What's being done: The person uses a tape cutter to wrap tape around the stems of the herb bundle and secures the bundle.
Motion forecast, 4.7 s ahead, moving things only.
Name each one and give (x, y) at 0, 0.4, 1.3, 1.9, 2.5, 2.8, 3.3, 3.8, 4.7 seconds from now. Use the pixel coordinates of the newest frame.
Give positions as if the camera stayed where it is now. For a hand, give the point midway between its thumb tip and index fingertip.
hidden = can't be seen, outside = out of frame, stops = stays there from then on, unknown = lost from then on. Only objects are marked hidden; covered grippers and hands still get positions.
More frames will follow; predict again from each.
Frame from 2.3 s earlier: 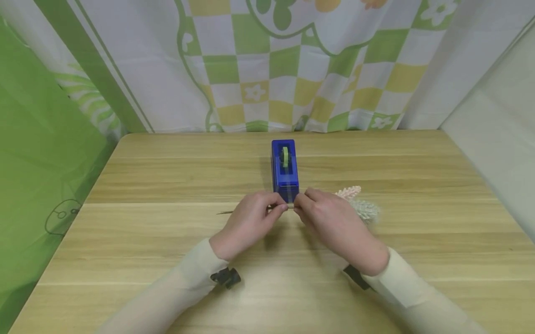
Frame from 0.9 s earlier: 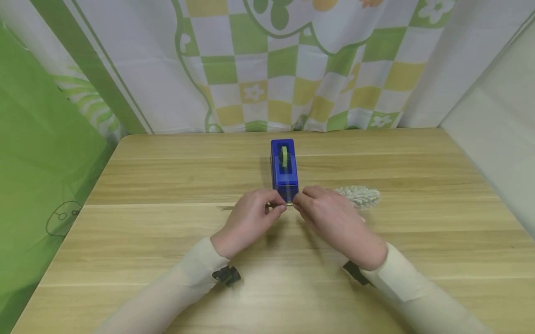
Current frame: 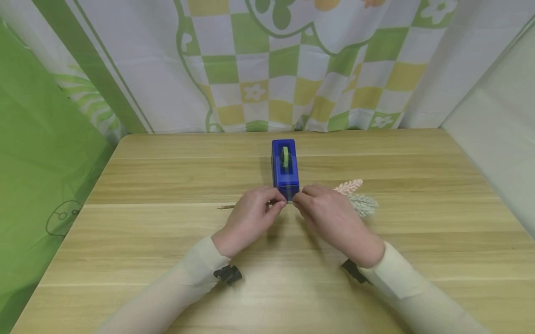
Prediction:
left hand: (289, 203) (288, 203) (289, 201) (289, 199) (289, 197) (290, 197) (290, 197) (290, 197) (286, 180)
right hand: (300, 205) (299, 203) (300, 202) (299, 200) (298, 198) stops

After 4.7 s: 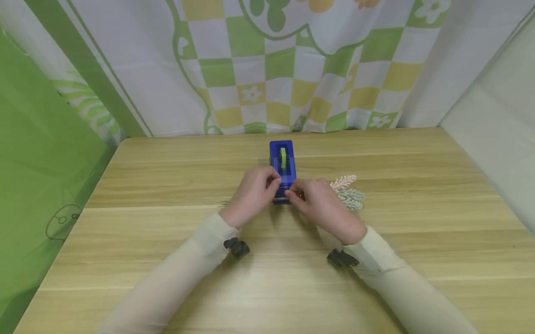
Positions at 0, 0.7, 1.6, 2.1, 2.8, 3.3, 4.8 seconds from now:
herb bundle with pink and pale green sprigs: (345, 194) (345, 192) (345, 191) (345, 189) (345, 189) (351, 188) (358, 191)
left hand: (284, 181) (285, 183) (285, 183) (285, 183) (284, 181) (285, 195) (287, 200)

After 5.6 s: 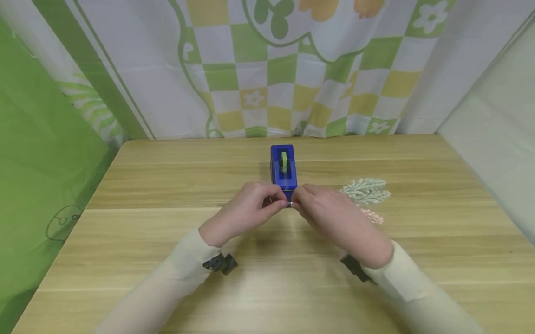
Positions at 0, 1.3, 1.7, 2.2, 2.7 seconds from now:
herb bundle with pink and pale green sprigs: (359, 197) (357, 196) (358, 199) (357, 199) (351, 213)
left hand: (290, 205) (289, 203) (289, 204) (284, 212) (283, 228)
right hand: (298, 206) (297, 204) (296, 207) (305, 213) (305, 226)

